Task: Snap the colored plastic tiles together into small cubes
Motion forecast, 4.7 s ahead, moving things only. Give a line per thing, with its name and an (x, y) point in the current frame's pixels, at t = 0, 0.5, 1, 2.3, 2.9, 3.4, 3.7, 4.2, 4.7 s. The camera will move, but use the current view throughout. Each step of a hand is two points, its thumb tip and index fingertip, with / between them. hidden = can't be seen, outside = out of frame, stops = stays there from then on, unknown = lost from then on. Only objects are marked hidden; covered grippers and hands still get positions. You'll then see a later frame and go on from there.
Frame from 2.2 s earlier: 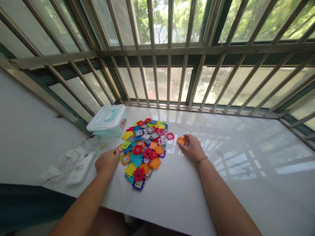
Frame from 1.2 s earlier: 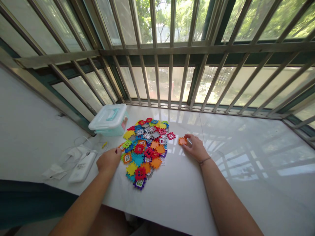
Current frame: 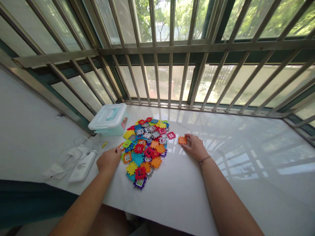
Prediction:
orange plastic tile: (157, 162) (157, 162) (157, 162) (164, 159) (172, 154) (174, 151) (174, 151) (178, 144) (182, 139)
right hand: (183, 144)/(185, 136) (183, 144)/(185, 136) (183, 144)/(185, 135) (167, 165)/(167, 154) (172, 158)/(175, 143) (170, 154)/(177, 142) (170, 153)/(176, 142) (175, 148)/(182, 138) (180, 140)/(188, 134)

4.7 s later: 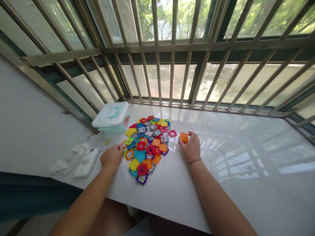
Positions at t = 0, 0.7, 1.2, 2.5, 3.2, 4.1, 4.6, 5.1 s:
orange plastic tile: (163, 147) (163, 147) (163, 147) (163, 147) (163, 147) (164, 147) (168, 145) (172, 149)
right hand: (181, 138)/(189, 132) (181, 139)/(188, 133) (181, 139)/(188, 133) (175, 142)/(179, 135) (166, 152)/(163, 145) (165, 152)/(165, 144) (168, 148)/(170, 142) (173, 152)/(174, 143)

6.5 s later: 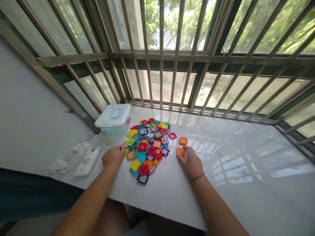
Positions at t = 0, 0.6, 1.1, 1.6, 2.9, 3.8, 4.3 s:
orange plastic tile: (181, 152) (182, 151) (185, 149) (184, 137) (183, 139) stops
right hand: (180, 154)/(183, 148) (178, 153)/(184, 147) (182, 149)/(187, 144) (181, 138)/(186, 135) (181, 141)/(185, 138) stops

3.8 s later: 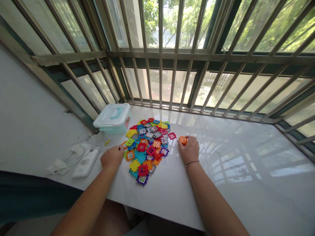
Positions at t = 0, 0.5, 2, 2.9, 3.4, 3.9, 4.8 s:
left hand: (120, 146)/(120, 152) (120, 146)/(120, 152) (164, 210)/(165, 211) outside outside unknown
right hand: (181, 141)/(186, 138) (180, 141)/(186, 138) (172, 173)/(174, 178) (167, 191)/(169, 198) (158, 223)/(160, 230) (193, 223)/(192, 224) (208, 206)/(209, 203)

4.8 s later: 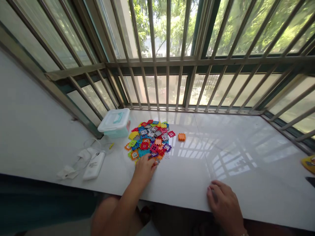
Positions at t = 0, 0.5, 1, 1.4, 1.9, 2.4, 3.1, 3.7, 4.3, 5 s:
orange plastic tile: (153, 162) (153, 162) (153, 162) (153, 162) (161, 166) (172, 168) stops
orange plastic tile: (157, 155) (157, 155) (157, 155) (157, 155) (157, 155) (157, 155) (157, 157) (162, 155) (177, 166) (178, 164)
orange plastic tile: (158, 141) (158, 141) (158, 141) (158, 141) (158, 141) (158, 141) (158, 141) (160, 145) (177, 156) (178, 156)
left hand: (154, 166)/(154, 165) (154, 164)/(154, 161) (157, 161)/(158, 160) (167, 152)/(170, 153) (156, 153)/(158, 149) (150, 149)/(153, 146) (156, 153)/(158, 154) (159, 150)/(161, 151) (173, 160)/(178, 160) (155, 164)/(152, 166)
right hand: (208, 190)/(209, 188) (209, 189)/(209, 188) (209, 189)/(209, 187) (196, 182)/(195, 179) (172, 182)/(164, 174) (175, 176)/(172, 172) (175, 175)/(172, 172) (176, 175)/(172, 169) (176, 173)/(177, 160) (177, 171)/(178, 159)

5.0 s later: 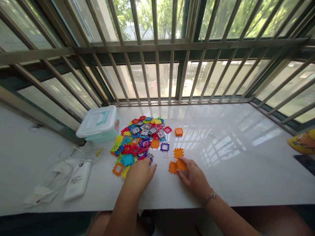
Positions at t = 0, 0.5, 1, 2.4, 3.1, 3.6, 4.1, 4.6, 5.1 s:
orange plastic tile: (179, 153) (177, 156) (173, 155) (172, 156) (176, 161) (178, 163) (179, 164) (181, 165) (175, 168)
left hand: (154, 166)/(151, 169) (176, 153)/(175, 159) (173, 152)/(169, 157) (174, 154)/(170, 157) (176, 155)/(178, 158) (177, 157)/(180, 159) (181, 162)/(181, 161) (172, 160)/(171, 156) (171, 174)/(171, 160)
right hand: (180, 170)/(179, 157) (182, 173)/(179, 161) (180, 171)/(181, 157) (180, 172)/(185, 162) (180, 168)/(184, 159) (180, 167)/(184, 158) (178, 169)/(182, 156) (179, 168)/(183, 159) (175, 173)/(177, 162)

